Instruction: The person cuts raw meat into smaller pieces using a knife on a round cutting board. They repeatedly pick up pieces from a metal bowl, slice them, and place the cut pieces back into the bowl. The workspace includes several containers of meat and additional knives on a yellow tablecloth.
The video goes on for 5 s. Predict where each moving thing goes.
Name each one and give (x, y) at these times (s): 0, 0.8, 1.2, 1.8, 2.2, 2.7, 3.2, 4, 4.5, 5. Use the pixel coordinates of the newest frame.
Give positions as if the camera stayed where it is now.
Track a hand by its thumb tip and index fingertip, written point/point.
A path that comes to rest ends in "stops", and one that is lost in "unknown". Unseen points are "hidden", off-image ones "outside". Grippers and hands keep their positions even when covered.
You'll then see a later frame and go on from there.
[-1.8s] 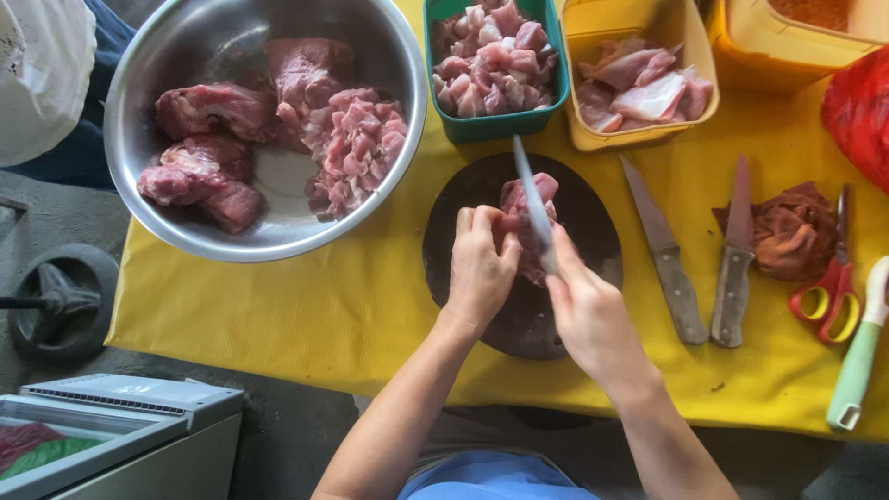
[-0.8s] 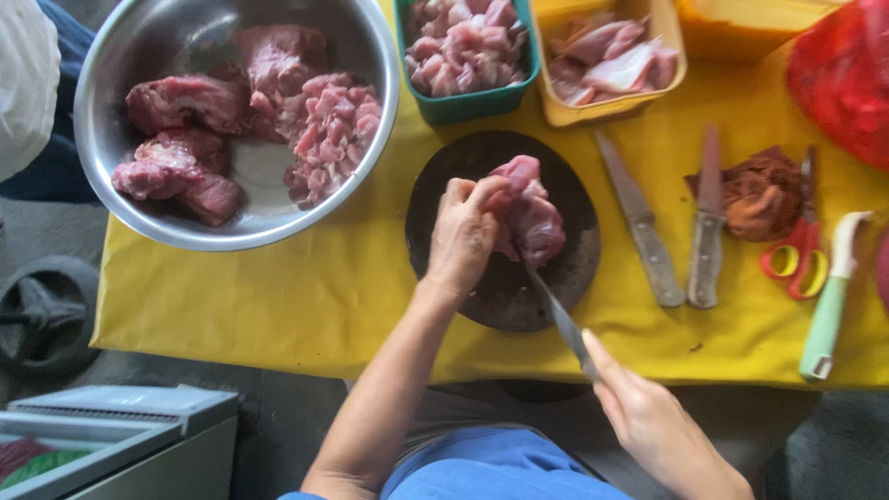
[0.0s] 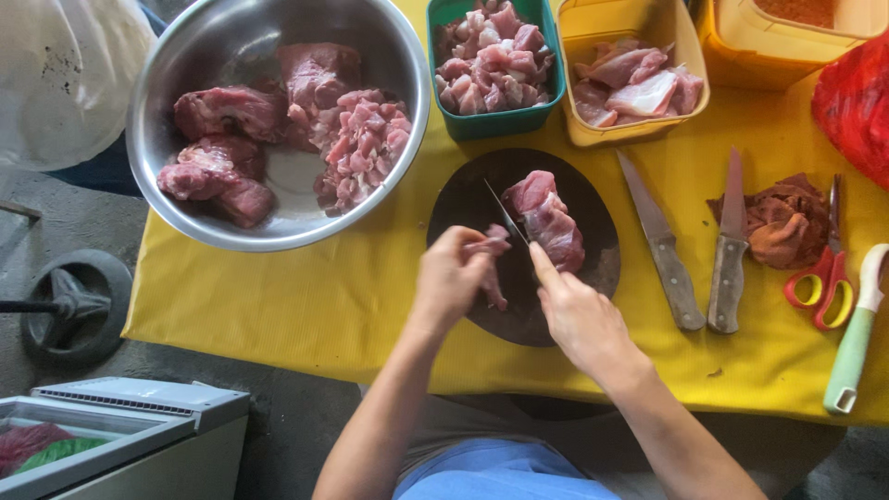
kitchen knife with wooden handle: (522, 236) (563, 307) (601, 302) (522, 320) (500, 272) (529, 321) (490, 269) (495, 305) (571, 311) (639, 307)
thick strip of raw meat: (490, 264) (501, 262) (517, 252) (493, 255) (494, 237) (499, 250) stops
left hand: (484, 254)/(484, 242) (506, 271)/(494, 251) (538, 263)/(536, 235) (484, 281)/(481, 260) (489, 273)/(485, 260) (462, 248)/(462, 240) (484, 281)/(473, 270) (477, 294)/(476, 288) (521, 305)/(505, 269) (506, 293)/(507, 281)
right hand: (542, 299)/(537, 249) (581, 368)/(585, 313) (608, 373)/(618, 314) (544, 381)/(541, 324) (522, 335)/(520, 280) (554, 386)/(547, 322) (515, 328)/(509, 275) (523, 366)/(516, 313) (599, 402)/(598, 336) (641, 387)/(658, 325)

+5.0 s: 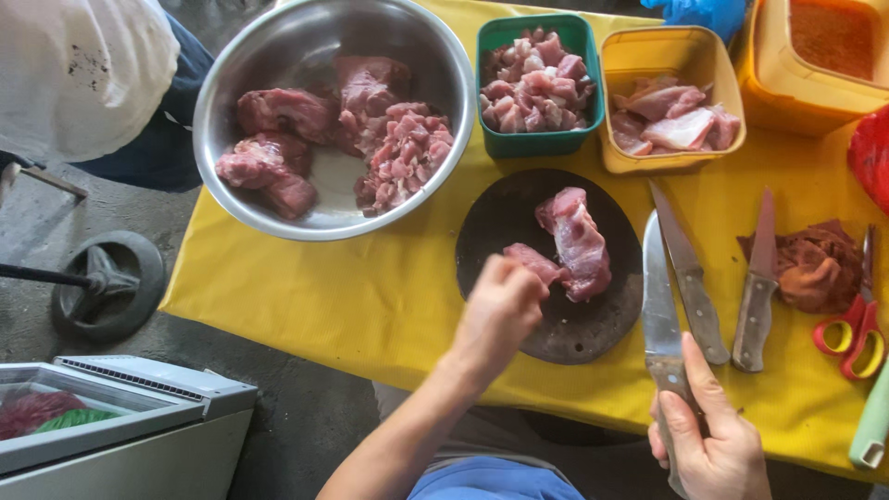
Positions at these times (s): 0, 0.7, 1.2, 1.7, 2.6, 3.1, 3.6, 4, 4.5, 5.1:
kitchen knife with wooden handle: (663, 322) (612, 331) (587, 330) (559, 331) (546, 317) (535, 295) (561, 362) (532, 291) (553, 335) (555, 314)
thick strip of raw meat: (533, 262) (538, 243) (528, 274) (526, 271) (531, 273) (522, 256) (515, 268) (518, 264) (485, 240) (511, 257)
left hand: (529, 300)/(532, 287) (524, 255)/(521, 238) (522, 272)/(508, 260) (521, 251)/(513, 250) (514, 253)/(509, 251) (530, 266)/(513, 253) (492, 257)/(485, 238) (506, 276)/(503, 267) (484, 243)/(489, 241) (510, 278)/(507, 266)
right hand: (661, 403)/(681, 341) (614, 396)/(629, 340) (593, 398)/(605, 339) (574, 395)/(574, 337) (562, 364)/(553, 308) (541, 340)/(543, 290) (582, 420)/(577, 359) (545, 348)/(546, 296) (579, 393)/(576, 334) (575, 380)/(572, 318)

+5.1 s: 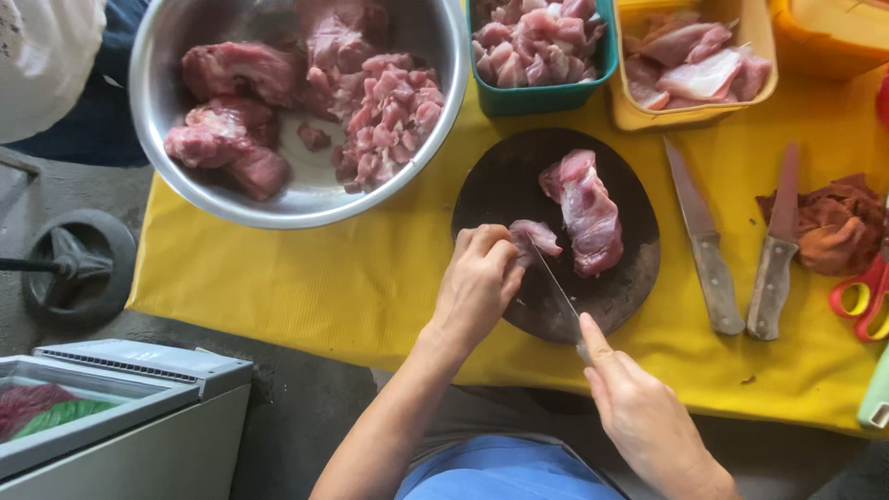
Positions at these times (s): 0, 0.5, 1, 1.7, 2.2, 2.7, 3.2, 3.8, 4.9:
kitchen knife with wooden handle: (565, 306) (532, 254) (554, 305) (531, 292) (625, 333) (641, 336) (578, 312) (580, 334) (596, 297)
thick strip of raw meat: (520, 250) (518, 224) (501, 248) (504, 243) (524, 276) hidden hidden hidden hidden
left hand: (516, 268)/(513, 256) (518, 263)/(513, 252) (506, 273)/(492, 228) (498, 266)/(493, 243) (508, 267)/(536, 252) (567, 273)/(563, 257) (548, 282)/(544, 260) (514, 236)/(517, 225) (536, 264)/(527, 249)
right hand: (587, 377)/(585, 310) (560, 339)/(557, 276) (583, 387)/(579, 323) (556, 360)/(551, 297) (646, 419)/(653, 351) (652, 419)/(663, 354) (605, 392)/(606, 329) (605, 397)/(602, 336) (615, 378)/(622, 319)

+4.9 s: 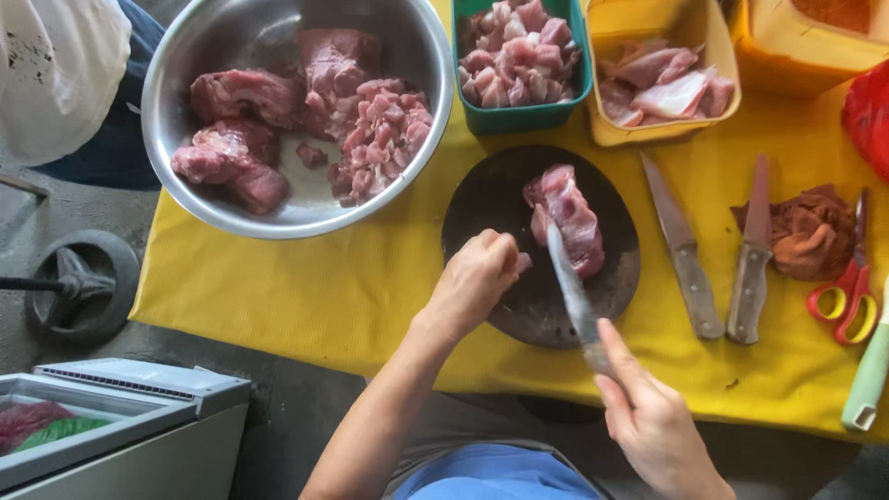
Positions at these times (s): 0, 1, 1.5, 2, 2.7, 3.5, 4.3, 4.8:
kitchen knife with wooden handle: (579, 308) (563, 326) (524, 277) (543, 311) (543, 338) (685, 312) (543, 309) (512, 294)
left hand: (521, 276)/(512, 263) (489, 256)/(488, 244) (499, 276)/(499, 269) (485, 276)/(477, 252) (467, 248)/(470, 232) (459, 185)/(474, 157) (483, 279)/(478, 264) (494, 288)/(494, 279)
right hand: (598, 386)/(604, 329) (590, 397)/(582, 330) (558, 348)/(544, 291) (574, 388)/(563, 321) (575, 401)/(565, 339) (678, 391)/(702, 329) (571, 384)/(564, 320) (540, 363)/(533, 305)

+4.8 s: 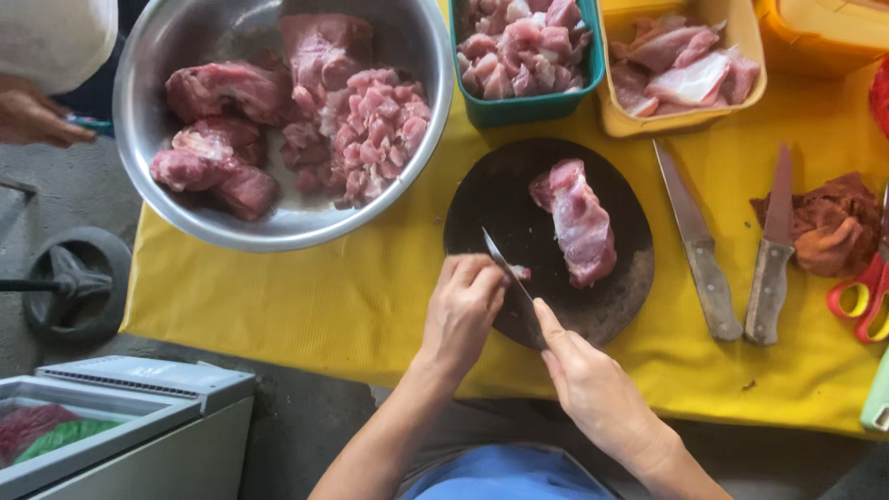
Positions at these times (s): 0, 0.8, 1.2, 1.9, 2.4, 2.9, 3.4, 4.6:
kitchen knife with wooden handle: (518, 292) (552, 322) (522, 278) (691, 310) (609, 320) (608, 302) (552, 248) (612, 296)
left hand: (499, 286)/(499, 278) (504, 283)/(506, 269) (500, 270)/(501, 263) (511, 208)/(517, 201) (598, 186)/(584, 161) (526, 247)/(522, 214) (519, 242)/(517, 219) (526, 242)/(531, 231)
right hand: (548, 364)/(540, 304) (581, 396)/(571, 323) (548, 345)/(544, 285) (695, 392)/(714, 326) (627, 389)/(633, 326) (625, 379)/(637, 321) (569, 308)/(568, 251) (627, 360)/(634, 300)

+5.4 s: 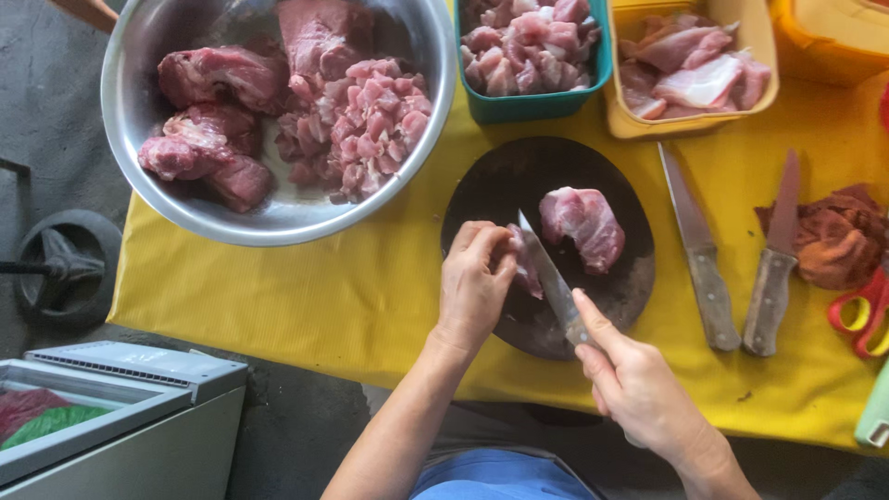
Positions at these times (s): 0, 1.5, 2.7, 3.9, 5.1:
kitchen knife with wooden handle: (556, 289) (579, 321) (500, 256) (509, 276) (531, 338)
small slice of raw meat: (524, 261) (568, 286) (551, 275) stops
left hand: (513, 249)/(509, 237) (497, 269)/(506, 256) (477, 245)/(473, 233) (488, 273)/(487, 267) (462, 235)/(461, 221)
right hand: (576, 352)/(571, 290) (608, 391)/(605, 326) (527, 323)/(521, 264) (541, 350)/(531, 289) (561, 403)/(550, 335)

